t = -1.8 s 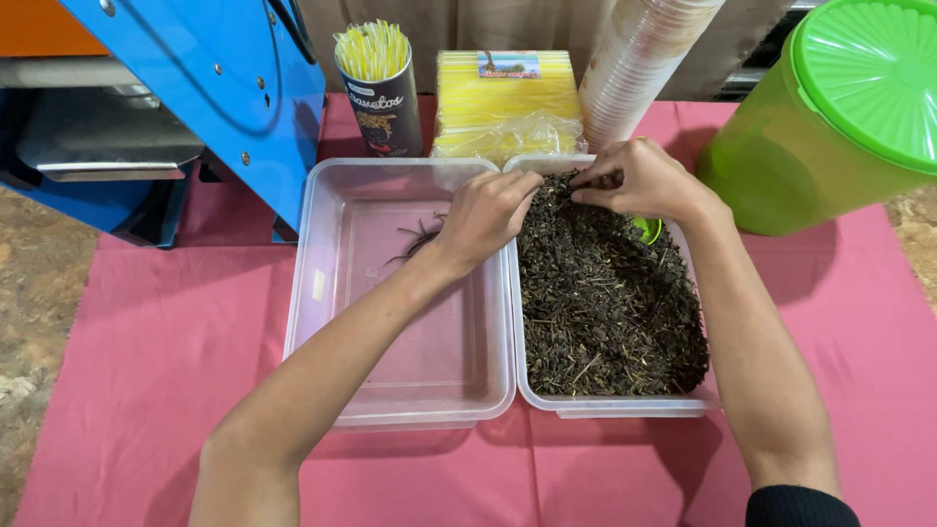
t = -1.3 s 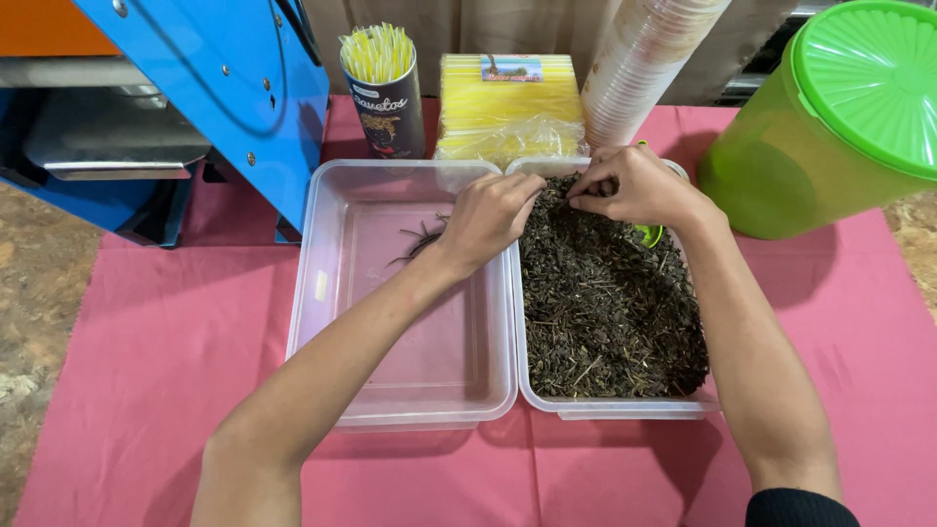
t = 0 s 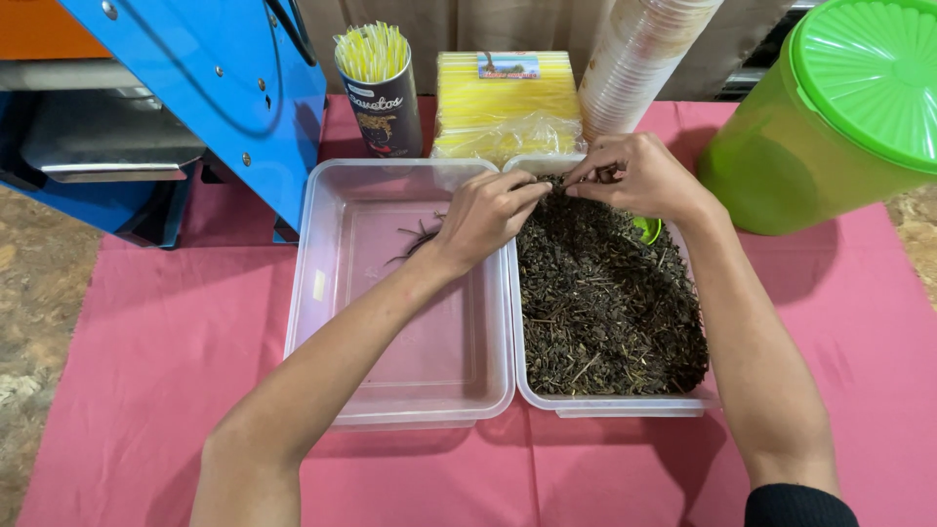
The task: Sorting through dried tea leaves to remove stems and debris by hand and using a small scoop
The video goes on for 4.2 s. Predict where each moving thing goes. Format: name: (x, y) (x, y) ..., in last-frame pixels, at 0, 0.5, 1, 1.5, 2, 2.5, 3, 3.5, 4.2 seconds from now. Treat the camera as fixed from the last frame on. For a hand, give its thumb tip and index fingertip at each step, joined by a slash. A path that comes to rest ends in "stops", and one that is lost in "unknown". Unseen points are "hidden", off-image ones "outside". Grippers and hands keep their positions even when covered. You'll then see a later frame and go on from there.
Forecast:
right hand: (572, 193)/(565, 180) (579, 180)/(574, 169) (576, 184)/(577, 171) (576, 201)/(579, 187) (564, 191)/(562, 180) (548, 195)/(543, 184) (584, 177)/(581, 162) (650, 178)/(649, 173) (656, 178)/(664, 168)

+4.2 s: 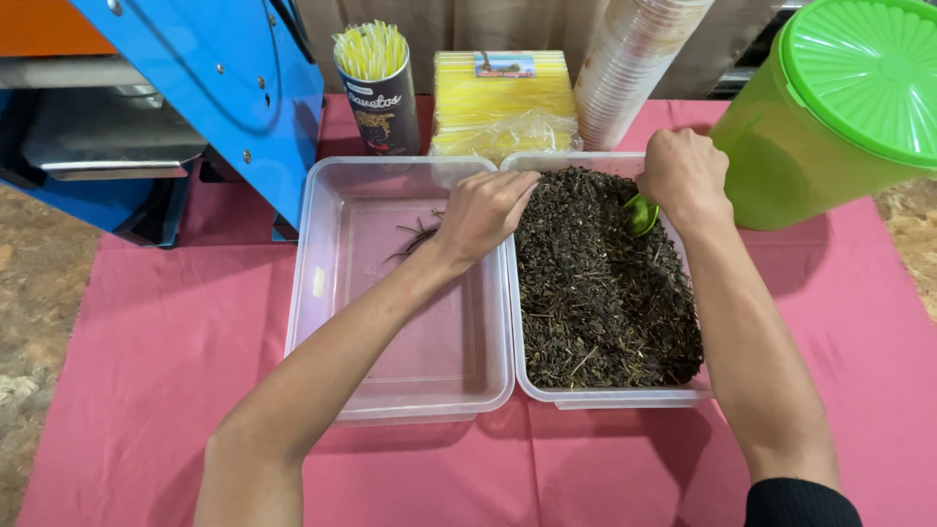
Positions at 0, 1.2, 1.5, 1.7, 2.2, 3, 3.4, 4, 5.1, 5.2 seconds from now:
thin brown tea stem: hidden hidden hidden hidden (595, 265) hidden hidden (575, 158) (551, 168) (553, 170)
left hand: (533, 188)/(542, 182) (529, 181)/(539, 175) (529, 184)/(539, 178) (532, 184)/(542, 179) (533, 182)/(544, 178) (535, 183)/(543, 176) (535, 183)/(543, 177) (541, 188)/(552, 182) (545, 165)/(541, 154) (546, 166)/(543, 155)
right hand: (651, 175)/(658, 165) (585, 176)/(589, 173) (527, 247)/(526, 240) (538, 211)/(541, 204) (594, 253)/(601, 257) (583, 203)/(589, 199) (584, 167)/(589, 171) (584, 165)/(577, 146) (557, 183)/(555, 169) (554, 183)/(553, 171)

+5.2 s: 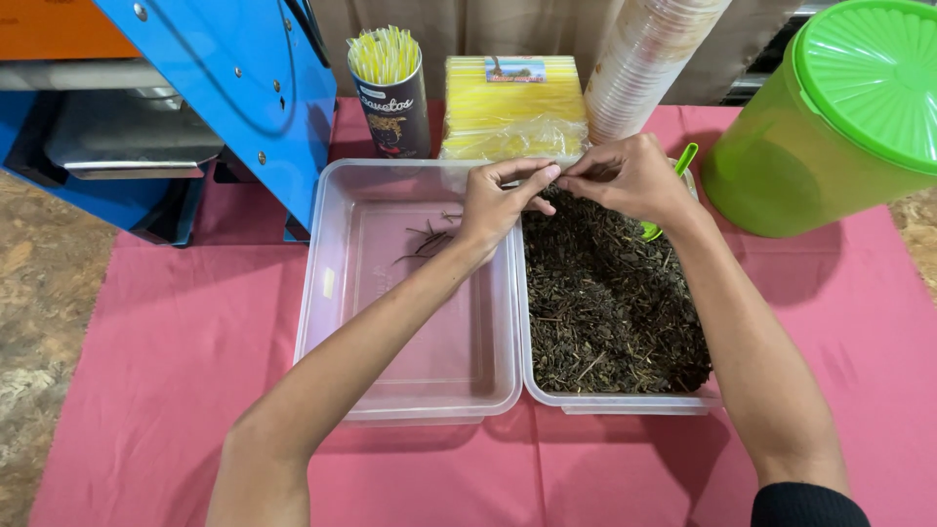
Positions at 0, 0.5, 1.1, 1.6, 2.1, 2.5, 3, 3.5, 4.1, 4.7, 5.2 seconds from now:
small green plastic scoop: (668, 192) (668, 192) (668, 192) (668, 192) (656, 209) (661, 197) (682, 200) (663, 224) (634, 190) (662, 164) (655, 174)
thin brown tea stem: (562, 173) (556, 166) (535, 178) (471, 227) hidden hidden hidden hidden hidden hidden hidden
left hand: (556, 168)/(552, 158) (553, 165)/(550, 154) (530, 183)/(530, 170) (470, 235)/(474, 232) (541, 224)/(543, 215) (584, 225)/(590, 219) (586, 229)/(597, 220) (591, 238)/(598, 223) (595, 231)/(595, 227) (584, 214)/(592, 200) (586, 225)/(598, 217)
right hand: (563, 185)/(562, 173) (558, 184)/(556, 159) (541, 184)/(534, 173) (475, 230)/(469, 224) (651, 152)/(667, 154) (652, 157)/(670, 150) (647, 165)/(664, 166) (637, 194)/(660, 212) (613, 166)/(621, 185) (641, 128)/(666, 149) (636, 164)/(639, 159)

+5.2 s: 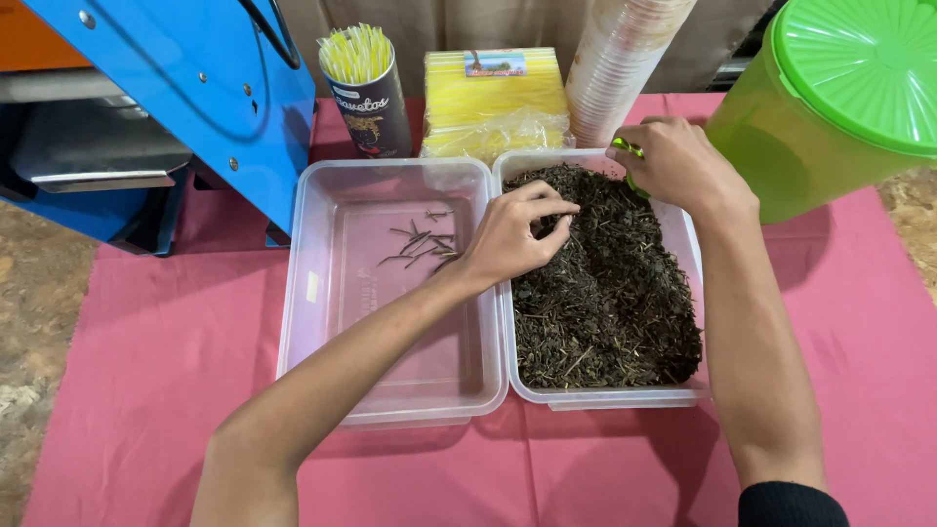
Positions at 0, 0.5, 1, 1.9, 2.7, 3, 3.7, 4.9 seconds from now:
small green plastic scoop: (631, 168) (632, 180) (618, 187) (598, 156) (593, 207) stops
left hand: (569, 221)/(580, 213) (561, 218)/(575, 211) (559, 207)/(564, 203) (529, 175)/(540, 173) (516, 162)/(525, 165) (522, 168)/(530, 170) stops
right hand: (619, 157)/(622, 152) (619, 151)/(635, 158) (604, 158)/(617, 165) (591, 109)/(592, 89) (546, 239)/(540, 210) (554, 197)/(555, 184) (541, 198)/(539, 185) (579, 171)/(569, 160)

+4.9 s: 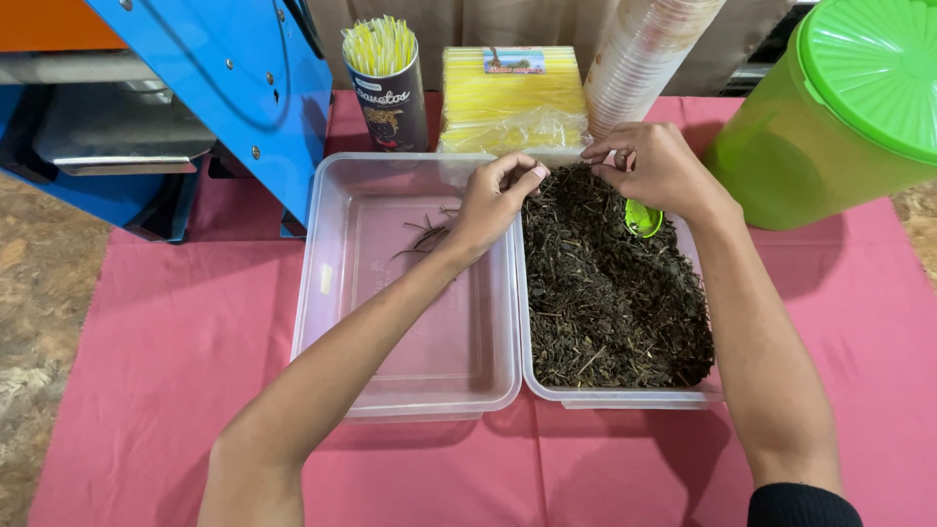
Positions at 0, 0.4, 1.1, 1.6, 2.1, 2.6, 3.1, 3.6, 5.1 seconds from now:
small green plastic scoop: (643, 209) (643, 209) (643, 209) (638, 198) (645, 194) (660, 154) stops
left hand: (541, 170)/(549, 171) (543, 173)/(549, 172) (555, 187)/(560, 174) (545, 177)/(549, 170) (552, 181)/(550, 179) (550, 183)/(551, 177) (547, 182)/(549, 179) (562, 197)/(563, 191) (571, 188)/(575, 178)
right hand: (598, 171)/(588, 159) (600, 178)/(594, 169) (570, 195)/(568, 177) (621, 150)/(635, 168) (631, 146)/(628, 142) (576, 188)/(582, 177) (573, 194)/(567, 178) (610, 199)/(601, 178) (599, 177)/(591, 168)

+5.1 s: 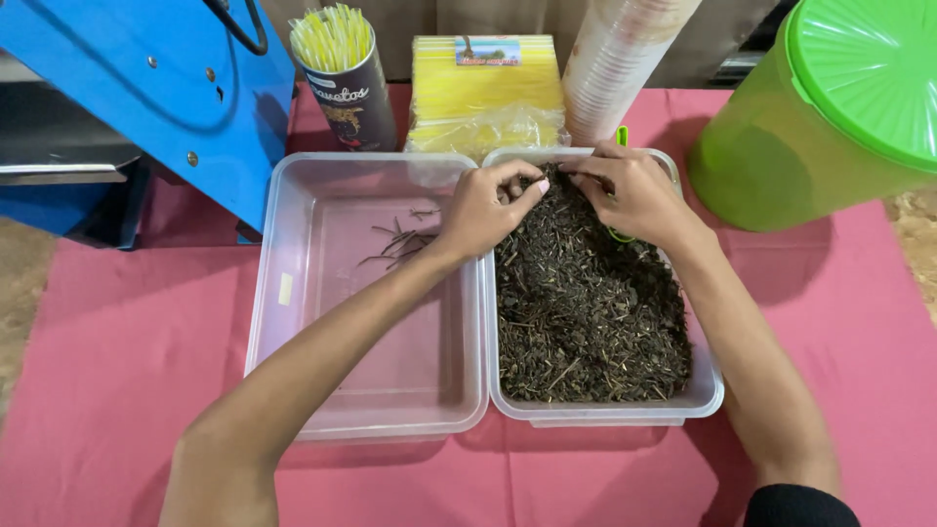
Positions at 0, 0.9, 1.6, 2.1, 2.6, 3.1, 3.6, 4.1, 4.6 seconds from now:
left hand: (541, 190)/(545, 180) (543, 199)/(549, 191) (543, 197)/(551, 189) (540, 196)/(546, 182) (536, 196)/(536, 182) (538, 205)/(543, 194) (538, 208)/(546, 200) (537, 208)/(543, 198) (532, 194)/(543, 181)
right hand: (572, 178)/(563, 168) (562, 254)/(568, 235) (580, 198)/(576, 180) (570, 196)/(569, 184) (562, 194)/(558, 189) (578, 171)/(588, 185) (578, 191)/(592, 203) (573, 194)/(573, 182) (571, 190)/(569, 177)

